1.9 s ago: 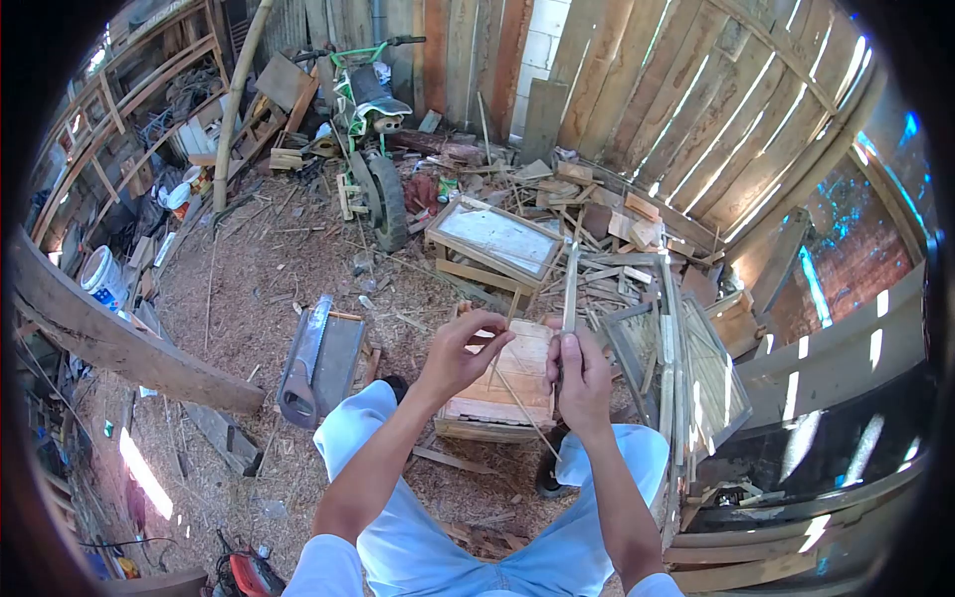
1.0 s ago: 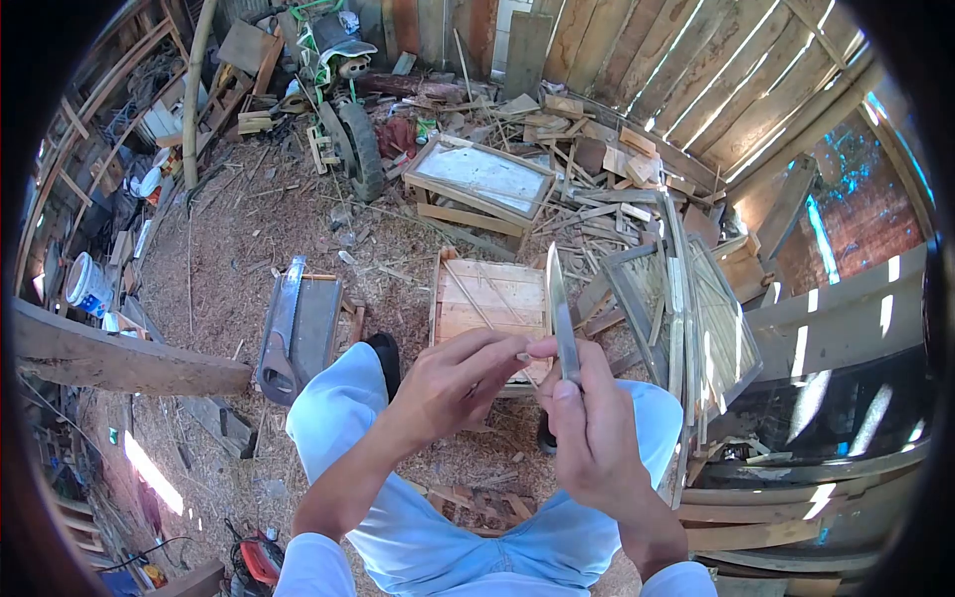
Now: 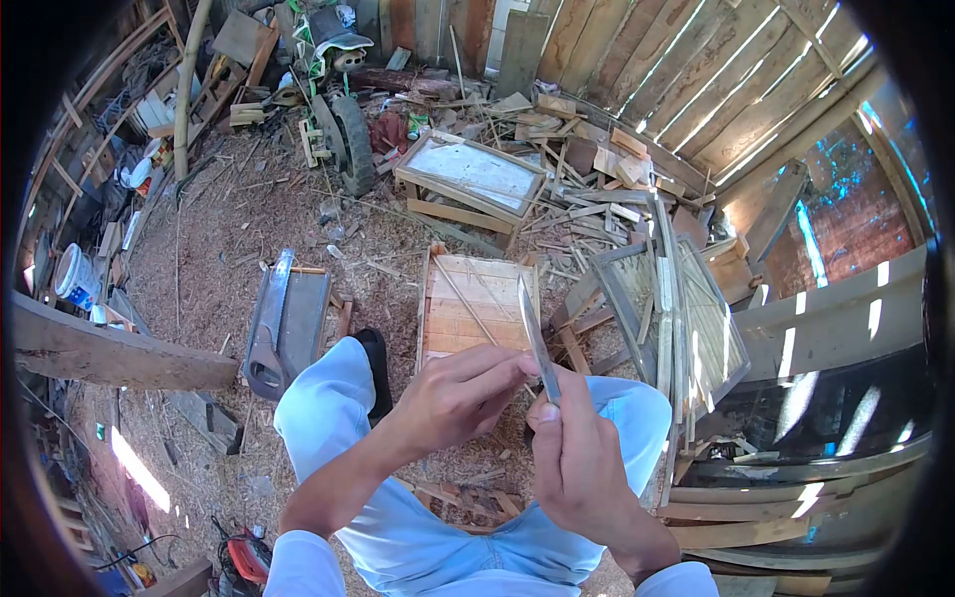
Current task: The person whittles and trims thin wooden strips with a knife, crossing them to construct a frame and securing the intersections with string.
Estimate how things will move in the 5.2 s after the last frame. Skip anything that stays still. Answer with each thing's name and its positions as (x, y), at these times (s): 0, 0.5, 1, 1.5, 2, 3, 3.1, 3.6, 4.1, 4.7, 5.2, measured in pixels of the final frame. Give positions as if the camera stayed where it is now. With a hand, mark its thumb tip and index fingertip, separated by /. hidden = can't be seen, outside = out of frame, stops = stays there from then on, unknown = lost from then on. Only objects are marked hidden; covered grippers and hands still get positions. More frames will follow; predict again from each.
knife with dark handle: (540, 352) (540, 351) (547, 358) (556, 342) (560, 325) (568, 319) (571, 317) (550, 310) (559, 309) (516, 332) (488, 331)
thin wooden strip: (533, 367) (535, 366) (541, 372) (550, 372) (551, 360) (556, 349) (559, 347) (553, 346) (536, 328) (538, 320) (517, 310)
left hand: (507, 383)/(533, 362) (507, 384)/(533, 360) (507, 392)/(539, 367) (509, 398)/(547, 367) (513, 384)/(548, 356) (525, 373)/(554, 346) (526, 374)/(556, 347) (532, 364)/(548, 340) (519, 328)/(520, 306) (544, 293)/(546, 282) (522, 261)/(523, 247)
right hand: (540, 418)/(541, 352) (545, 410)/(543, 354) (545, 403)/(554, 383) (551, 397)/(563, 379) (554, 382)/(568, 367) (561, 375)/(575, 355) (563, 374)/(579, 354) (554, 364)/(573, 335) (549, 352)/(566, 353) (519, 347)/(531, 355) (489, 342)/(498, 348)

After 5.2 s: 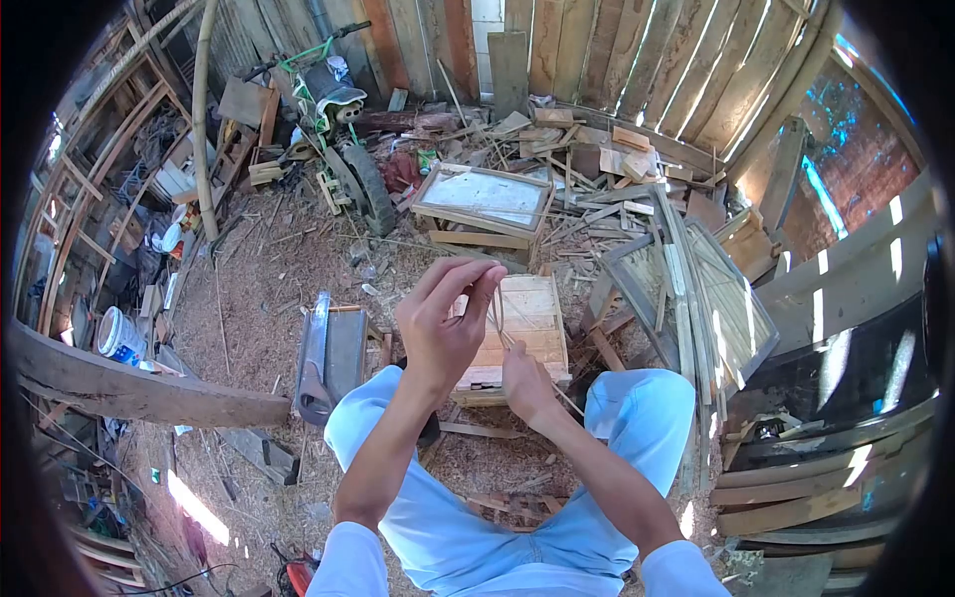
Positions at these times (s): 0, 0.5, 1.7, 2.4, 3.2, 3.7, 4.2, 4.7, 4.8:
knife with dark handle: (506, 339) (508, 348) (582, 306) (683, 281) (516, 290) (507, 298) stops
thin wooden strip: (498, 310) (491, 310) (434, 247) (579, 310) (499, 314) (510, 325) (513, 327) (521, 329) (521, 327)
left hand: (496, 269)/(493, 258) (484, 259)/(484, 253) (446, 254)/(445, 245) (526, 305)/(521, 283) (495, 332)/(494, 306) (500, 340)/(506, 316) (502, 339)/(505, 320) (503, 347)/(512, 315) (504, 345)/(512, 315)
right hand: (508, 349)/(518, 353) (512, 364)/(512, 358) (569, 322)/(575, 320) (631, 295)/(663, 270) (521, 335)/(504, 301) (515, 347)/(509, 307) (511, 344)/(514, 302) (517, 343)/(524, 314) (517, 343)/(525, 315)

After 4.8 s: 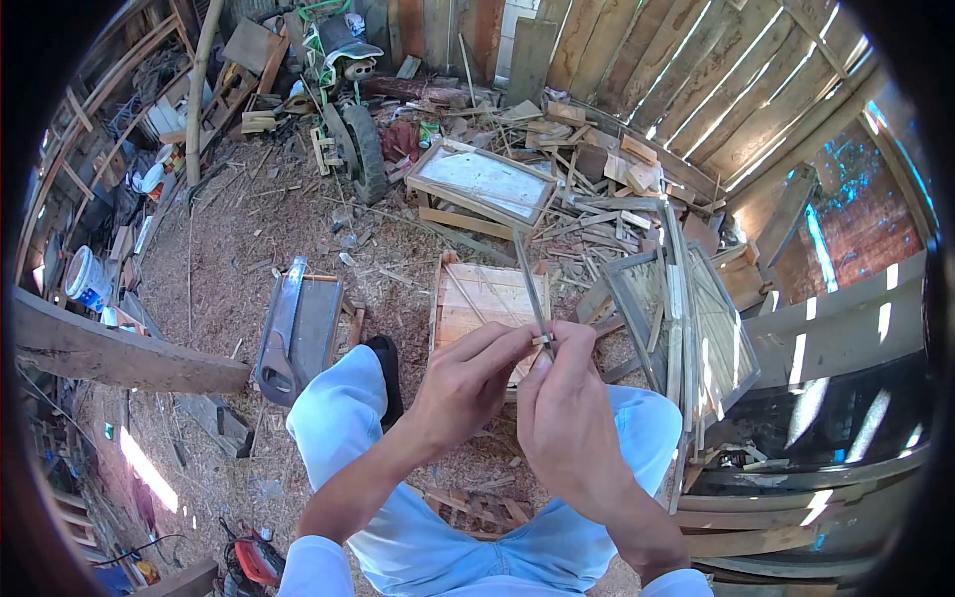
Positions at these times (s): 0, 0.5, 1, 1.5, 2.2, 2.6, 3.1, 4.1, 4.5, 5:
knife with dark handle: (536, 306) (531, 291) (515, 321) (499, 341) (507, 358) (514, 296) (514, 305) (520, 332) (537, 352) (625, 351)
thin wooden strip: (540, 340) (533, 327) (509, 310) (510, 313) (491, 280) (482, 236) (452, 275) (452, 270) (481, 312) (545, 376)
left hand: (517, 356)/(535, 326) (515, 338)/(516, 310) (524, 288)/(519, 270) (528, 283)/(527, 271) (504, 266)/(503, 251) (495, 276)/(495, 261) (463, 280)/(462, 270) (437, 228)/(441, 220) (459, 252)/(469, 201) (541, 362)/(569, 338)
right hand: (540, 361)/(552, 329) (530, 345)/(548, 320) (516, 348)/(533, 343) (502, 372)/(506, 374) (507, 382)/(511, 377) (507, 317)/(513, 314) (494, 326)/(496, 328) (508, 368)/(511, 361) (516, 392)/(523, 379) (624, 401)/(611, 364)

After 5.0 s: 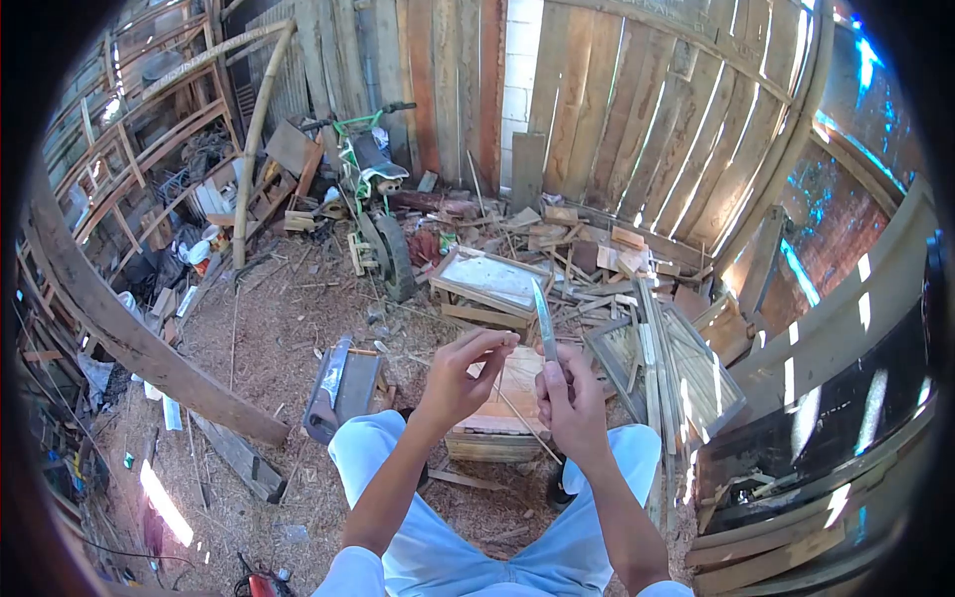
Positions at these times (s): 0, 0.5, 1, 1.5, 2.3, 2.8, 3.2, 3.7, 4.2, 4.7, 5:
knife with dark handle: (548, 337) (529, 346) (509, 349) (505, 350) (501, 353) (501, 353) (501, 352) (504, 351) (504, 345) (496, 347) (526, 325)
left hand: (504, 349)/(515, 332) (499, 376)/(502, 358) (496, 379)/(496, 359) (497, 385)/(500, 366) (495, 387)/(500, 365) (495, 385)/(500, 364) (496, 386)/(500, 364) (496, 389)/(504, 368) (492, 380)/(493, 364) (494, 379)/(494, 363) (500, 382)/(501, 372)
right hand: (551, 364)/(543, 348) (530, 371)/(528, 348) (513, 380)/(510, 352) (513, 383)/(514, 360) (511, 388)/(513, 365) (510, 386)/(513, 366) (510, 387)/(513, 364) (509, 395)/(518, 368) (505, 378)/(506, 364) (501, 381)/(505, 363) (525, 348)/(530, 337)

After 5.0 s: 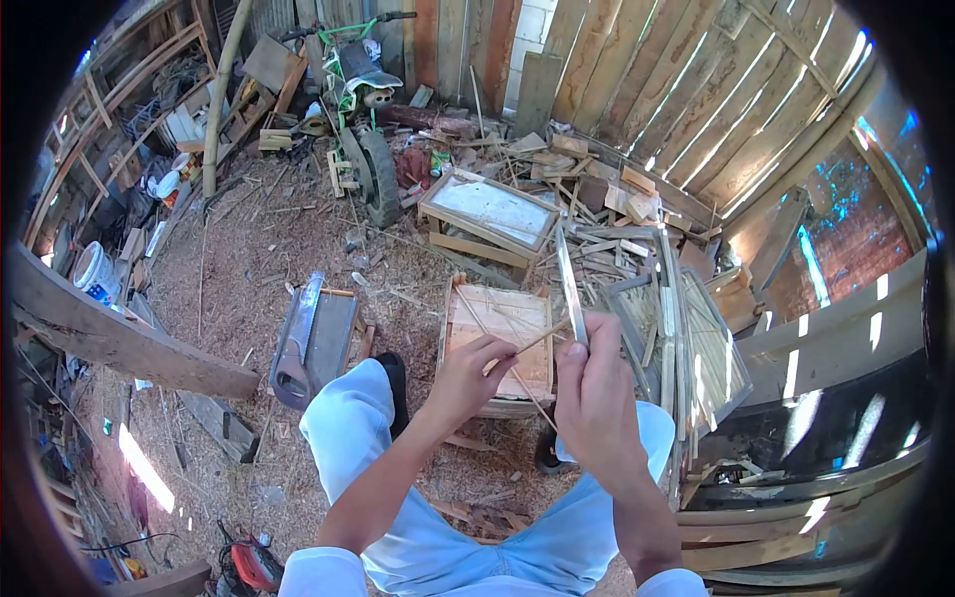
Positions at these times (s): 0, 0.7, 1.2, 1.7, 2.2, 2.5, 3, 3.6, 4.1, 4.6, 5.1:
knife with dark handle: (575, 306) (534, 336) (525, 338) (527, 345) (548, 357) (537, 353) stops
thin wooden strip: (537, 340) (527, 360) (521, 364) (526, 367) (547, 380) (537, 376) (531, 372) stops
left hand: (513, 359)/(515, 346) (514, 373)/(519, 354) (513, 375)/(515, 357) (516, 379)/(519, 365) (533, 391)/(539, 382) (522, 388)/(525, 378) (517, 382)/(521, 369) stops
right hand: (571, 342)/(577, 324) (540, 382)/(542, 358) (533, 388)/(534, 362) (537, 396)/(539, 367) (558, 435)/(570, 398) (547, 411)/(551, 391) (542, 397)/(544, 372) (538, 402)/(540, 379) stops

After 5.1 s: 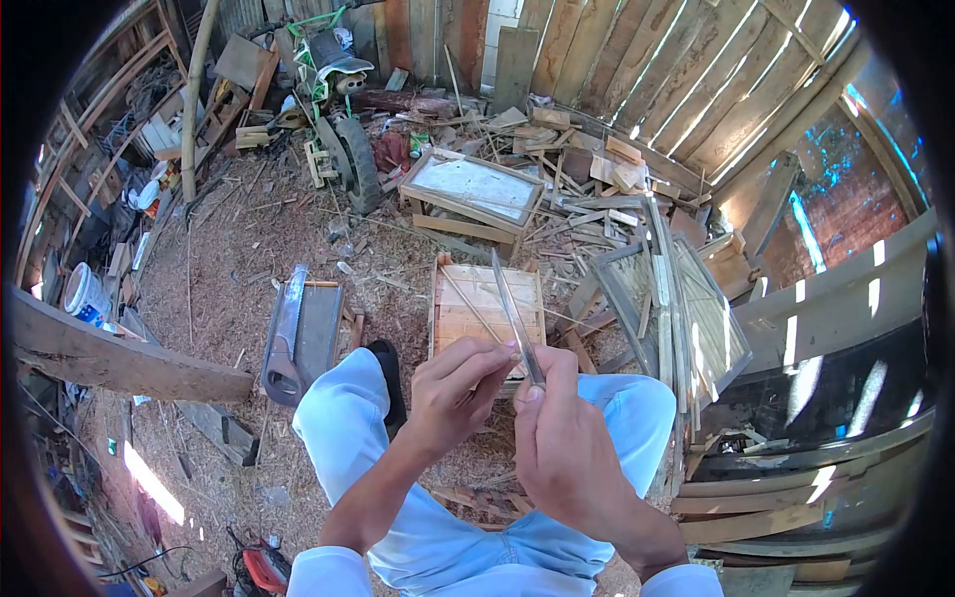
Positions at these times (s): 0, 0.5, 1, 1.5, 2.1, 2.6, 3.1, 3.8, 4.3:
knife with dark handle: (519, 331) (521, 331) (537, 329) (550, 331) (542, 312) (553, 312) (550, 308) (537, 279) (501, 353)
thin wooden strip: (515, 351) (516, 351) (534, 354) (549, 363) (546, 345) (557, 343) (563, 347) (523, 308) (505, 324)
left hand: (501, 362)/(505, 353) (507, 365)/(515, 349) (519, 368)/(524, 355) (521, 384)/(540, 356) (527, 360)/(544, 335) (526, 363)/(556, 335) (537, 363)/(555, 339) (518, 326)/(511, 311) (500, 326)/(494, 296)
right hand: (529, 389)/(533, 360) (530, 391)/(536, 360) (537, 408)/(554, 354) (562, 409)/(576, 376) (543, 389)/(558, 359) (560, 381)/(572, 354) (556, 372)/(568, 342) (544, 331)/(558, 332) (497, 362)/(512, 366)

